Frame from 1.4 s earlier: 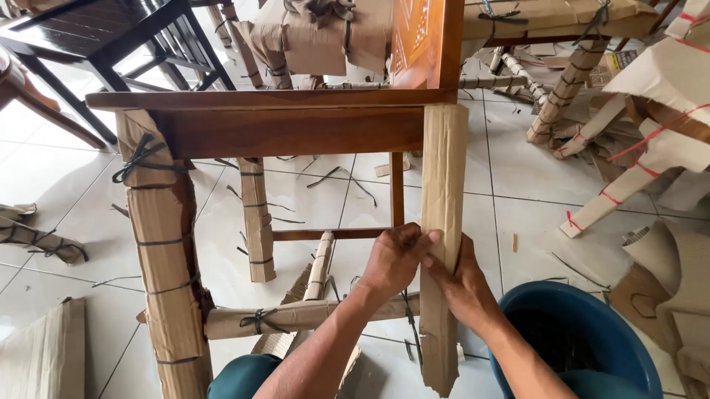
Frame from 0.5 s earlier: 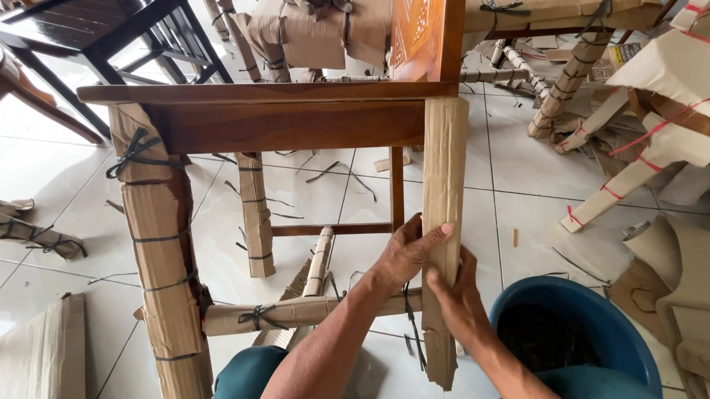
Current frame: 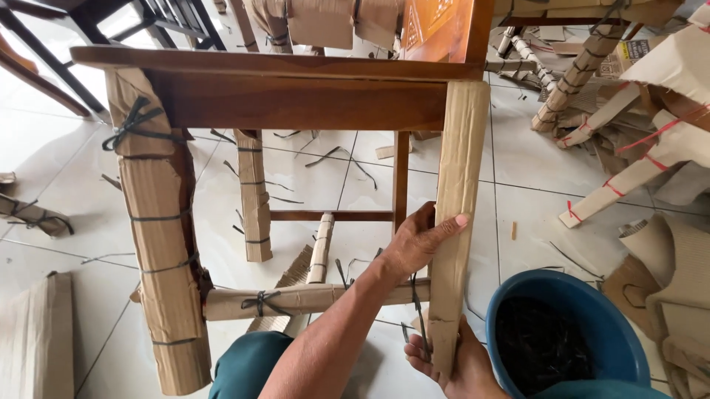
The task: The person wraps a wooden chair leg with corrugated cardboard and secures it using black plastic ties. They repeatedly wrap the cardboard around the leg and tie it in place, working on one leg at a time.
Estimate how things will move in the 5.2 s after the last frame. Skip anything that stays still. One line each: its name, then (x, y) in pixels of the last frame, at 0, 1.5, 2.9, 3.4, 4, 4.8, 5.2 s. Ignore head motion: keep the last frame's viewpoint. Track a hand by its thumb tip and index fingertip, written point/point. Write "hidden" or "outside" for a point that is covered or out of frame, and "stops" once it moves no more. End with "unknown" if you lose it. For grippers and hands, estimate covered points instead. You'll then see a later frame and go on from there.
corrugated cardboard strip: (455, 227) (459, 235) (645, 267) (644, 279) (581, 365) (520, 244) (483, 249)
left hand: (466, 218)/(461, 211) (474, 223)/(454, 216) (567, 353)/(571, 335) (575, 350)/(569, 336) (569, 369)/(578, 348) (503, 242)/(475, 217) (468, 214)/(472, 232)
right hand: (460, 306)/(422, 319) (455, 304)/(428, 309) (572, 292)/(524, 273) (597, 291)/(544, 272) unknown

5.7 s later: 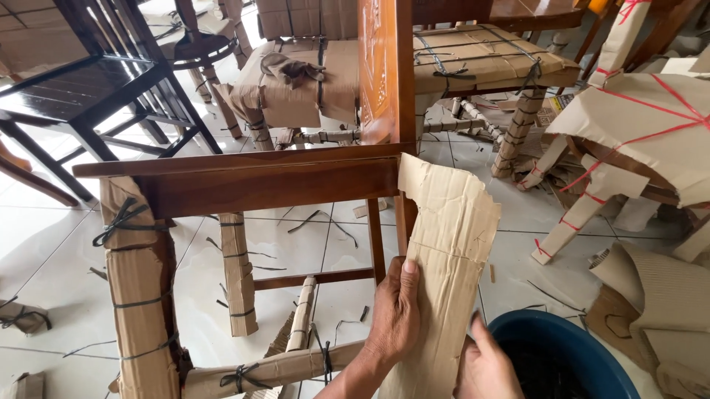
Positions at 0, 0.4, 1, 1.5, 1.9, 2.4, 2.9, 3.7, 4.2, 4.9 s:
corrugated cardboard strip: (439, 294) (455, 299) (457, 288) (439, 288) (441, 289) (440, 291) (430, 286) stops
left hand: (408, 262)/(419, 284) (416, 271)/(423, 277) (440, 270)/(423, 279) (435, 265)/(421, 292) (418, 230)/(389, 221) (400, 205)/(405, 226) (395, 205)/(391, 217) (389, 201)/(387, 210) (379, 197)/(385, 206) (399, 203)/(395, 223)
right hand: (475, 315)/(418, 315) (461, 331)/(428, 326) (502, 296)/(506, 312) (433, 332)/(466, 279) (447, 318)/(445, 295) (462, 303)/(433, 312) (492, 293)/(485, 299) (470, 310)/(452, 318) (467, 323)/(443, 324) (463, 263)/(431, 275)

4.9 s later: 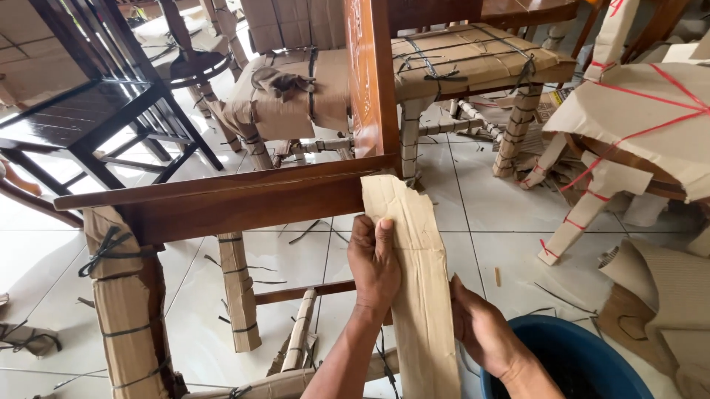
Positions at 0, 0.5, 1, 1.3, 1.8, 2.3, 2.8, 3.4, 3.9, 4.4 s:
corrugated cardboard strip: (422, 297) (411, 294) (406, 297) (423, 292) (426, 294) (412, 289) (410, 293) stops
left hand: (384, 218)/(382, 239) (373, 218)/(380, 238) (362, 216)/(381, 236) (358, 216)/(371, 237) (390, 220)/(382, 234) (393, 220)/(385, 236) (381, 220)/(382, 230) (379, 245)/(397, 243) (386, 266)/(380, 283) (381, 259)/(395, 270)
right hand: (456, 276)/(423, 289) (430, 309)/(415, 293) (411, 325)/(405, 287) (481, 297)/(476, 271) (481, 292)/(480, 273) (394, 328)/(430, 284) (401, 342)/(438, 296) (396, 335)/(424, 293) (397, 337)/(423, 293) (399, 334)/(417, 303)

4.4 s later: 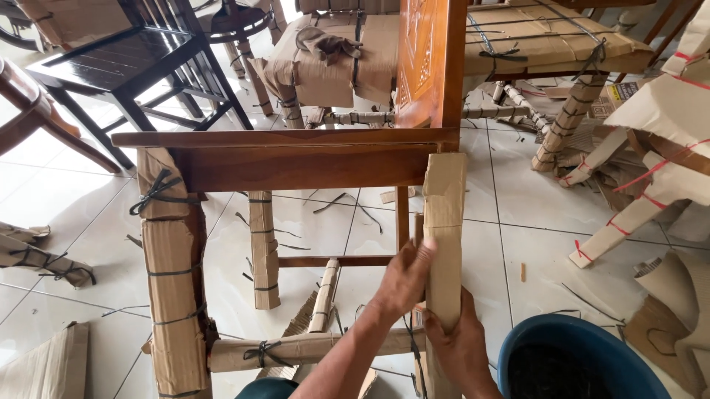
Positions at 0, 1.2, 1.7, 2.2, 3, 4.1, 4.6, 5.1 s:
left hand: (426, 233)/(433, 247) (456, 254)/(435, 274) (455, 253)/(430, 269) (458, 254)/(432, 251) (459, 256)/(429, 248) (427, 183)/(439, 204) (438, 215)/(467, 223) (436, 212)/(448, 225)
right hand: (428, 312)/(448, 284) (423, 366)/(428, 347) (422, 363)/(426, 349) (426, 362)/(438, 329) (433, 357)/(426, 346) (429, 341)/(427, 331) stops

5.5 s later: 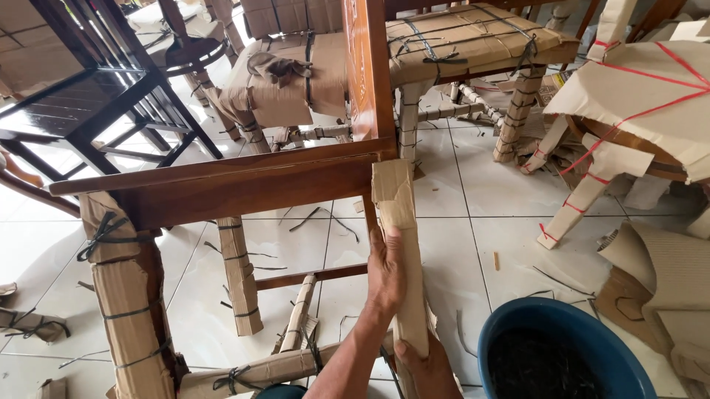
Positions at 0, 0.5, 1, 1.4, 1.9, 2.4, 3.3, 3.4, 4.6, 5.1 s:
corrugated cardboard strip: (408, 279) (408, 286) (405, 285) (406, 289) (405, 294) (404, 288) (404, 276) (403, 276) (405, 284) (402, 276)
left hand: (396, 229)/(379, 227) (410, 236)/(398, 243) (413, 255)/(399, 261) (409, 268)/(398, 277) (407, 272)/(395, 290) (409, 273)/(395, 281) (409, 269)/(389, 292) (409, 269)/(386, 292) (412, 273)/(386, 274) (406, 274)/(391, 253)
right hand: (398, 340)/(396, 334) (405, 335)/(414, 308) (388, 318)/(395, 287) (388, 325)/(392, 294) (385, 318)/(386, 288) (389, 334)/(395, 306) outside outside (429, 273)/(418, 275) (415, 276)/(405, 286)

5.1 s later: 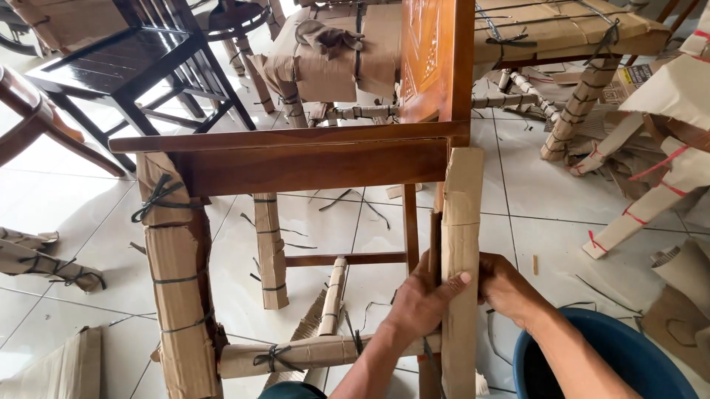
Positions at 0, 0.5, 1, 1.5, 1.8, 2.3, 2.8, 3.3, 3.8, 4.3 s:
black plastic tie: hidden hidden hidden hidden hidden (426, 262) (483, 284) (479, 267) (477, 276) (489, 272)
left hand: (470, 275)/(446, 249) (464, 268)/(445, 259) (462, 269)/(439, 261) (458, 270)/(428, 274) (464, 279)/(438, 251) (457, 274)/(436, 244) (458, 275)/(456, 248) (466, 268)/(465, 262) (477, 278)/(483, 277) (472, 274)/(483, 275)
right hand: (466, 275)/(454, 284) (465, 277)/(453, 285) (463, 279)/(449, 284) (462, 277)/(448, 281) (463, 278)/(449, 281) (474, 271)/(472, 277) (481, 274)/(483, 283) (480, 275)/(482, 284) (482, 275)/(483, 283) (503, 272)/(489, 255)

